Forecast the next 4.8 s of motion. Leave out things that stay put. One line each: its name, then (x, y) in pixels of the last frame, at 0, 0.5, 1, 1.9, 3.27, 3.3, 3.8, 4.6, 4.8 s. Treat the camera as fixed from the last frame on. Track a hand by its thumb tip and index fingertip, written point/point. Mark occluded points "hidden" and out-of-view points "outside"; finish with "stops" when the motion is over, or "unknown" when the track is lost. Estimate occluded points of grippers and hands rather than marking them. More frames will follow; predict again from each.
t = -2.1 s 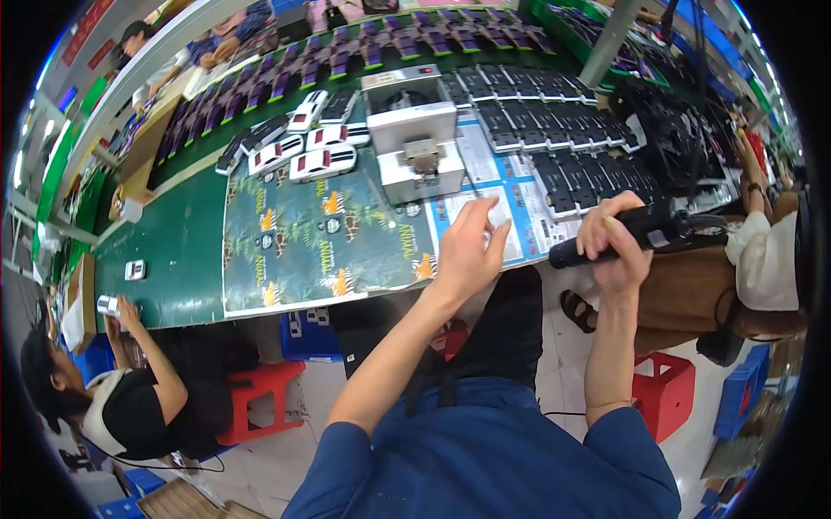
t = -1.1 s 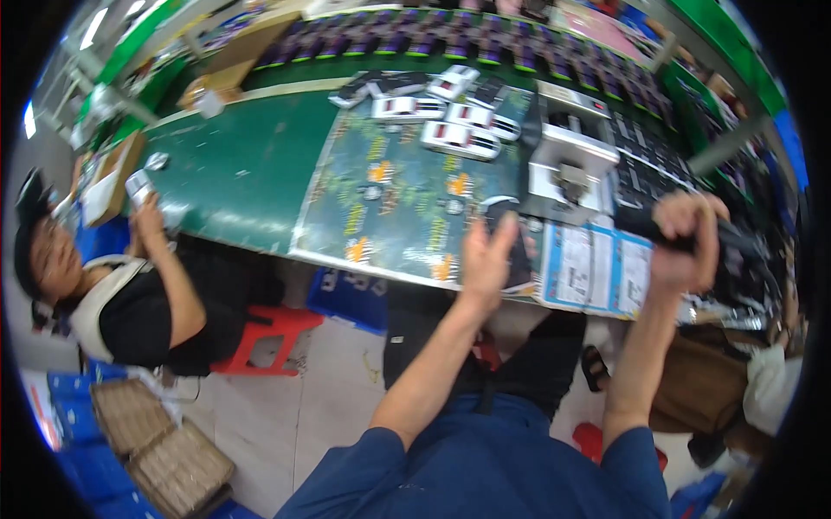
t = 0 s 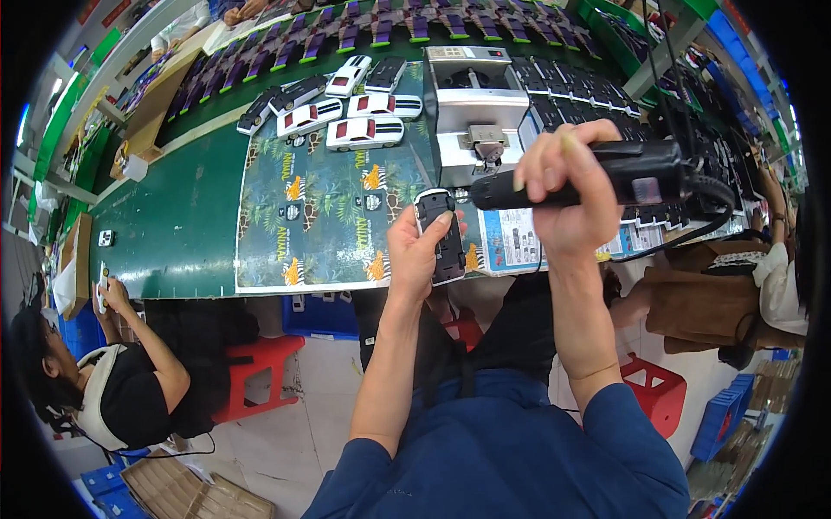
black electric screwdriver: (591, 176) (549, 192) (537, 194) (569, 127) (520, 235) (521, 235) (581, 232) (634, 269) (684, 303)
white toy car with black underside: (440, 236) (446, 237) (444, 235) (424, 228) (409, 225) (406, 225) (410, 194) hidden hidden
white toy car with black underside: (631, 196) (631, 196) (631, 196) (631, 196) (631, 196) (631, 196) (631, 196) (631, 196) (605, 192)
left hand: (447, 218)/(449, 207) (454, 220)/(454, 210) (453, 220)/(451, 210) (433, 234)/(412, 191) (437, 218)/(428, 201) (437, 218)/(428, 201) (470, 208)/(425, 168) (487, 231)/(481, 212) (591, 196)/(572, 173)
right hand: (570, 144)/(569, 138) (490, 171)/(507, 174) (473, 182)/(494, 181) (524, 98)/(528, 108) (479, 233)/(497, 228) (479, 234)/(498, 228) (594, 217)/(590, 210) (630, 270)/(627, 256) (684, 314)/(681, 294)

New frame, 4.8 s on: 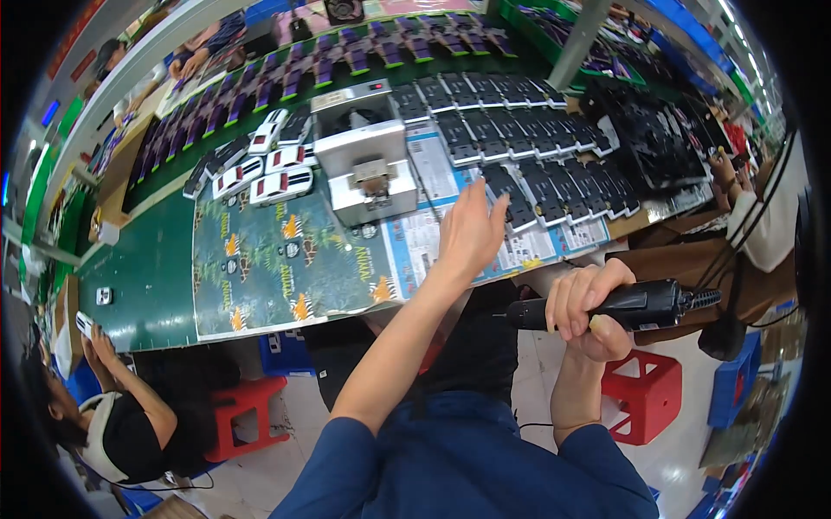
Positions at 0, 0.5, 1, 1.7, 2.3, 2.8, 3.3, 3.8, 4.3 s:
black electric screwdriver: (600, 309) (599, 281) (519, 198) (507, 223) (462, 157) (370, 140) (377, 206) (363, 230) (377, 229)
white toy car with black underside: (510, 197) (487, 204) (259, 322) (166, 373) (328, 307) (321, 278) (315, 284) stops
left hand: (503, 203)/(481, 183) (500, 203)/(481, 190) (311, 261)/(316, 247) (216, 320)/(221, 310) (351, 267)/(357, 261) (341, 252)/(349, 244) (356, 254)/(361, 244) (372, 257)/(370, 249) (368, 260)/(368, 248)
right hand: (599, 322)/(595, 298) (602, 277)/(601, 260) (536, 160)/(537, 167) (540, 174)/(533, 173) (417, 135)/(428, 128) (311, 152)/(328, 152) (349, 189)/(357, 178) (335, 228)/(351, 222) (360, 226)/(360, 213)

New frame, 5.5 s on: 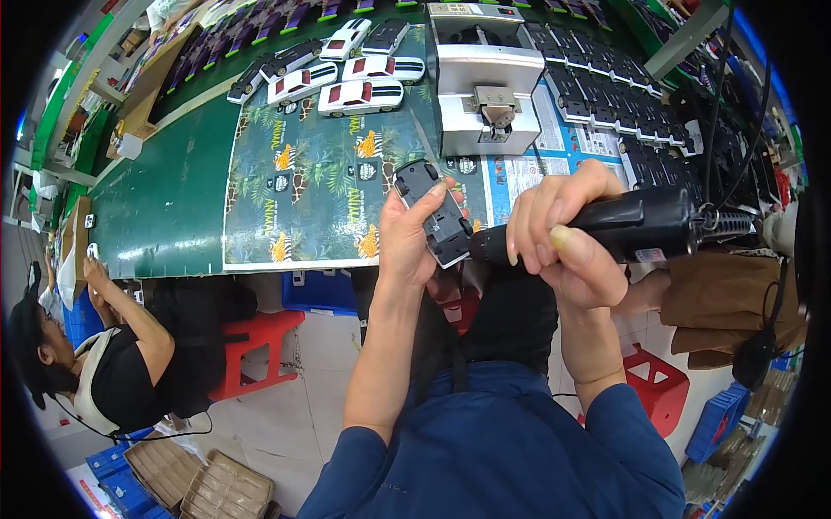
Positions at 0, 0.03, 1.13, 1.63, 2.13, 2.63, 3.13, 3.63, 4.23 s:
black electric screwdriver: (591, 231) (589, 230) (570, 156) (569, 160) (553, 126) (553, 142) (566, 145) (573, 149) (596, 164)
white toy car with black underside: (434, 213) (434, 212) (449, 226) stops
left hand: (442, 190)/(438, 177) (442, 190)/(439, 177) (470, 209)/(462, 190) (472, 210)/(465, 192) (468, 205)/(461, 190) (466, 203)/(460, 186) (472, 200)/(465, 188) (472, 203)/(464, 188) (473, 210)/(461, 187)
right hand: (568, 229)/(562, 207) (562, 231)/(557, 210) (511, 159)/(532, 148) (527, 178)/(530, 146) (677, 176)/(524, 65) (648, 213)/(526, 109) (570, 136)/(546, 102) (576, 136)/(552, 113) (658, 168)/(604, 124)

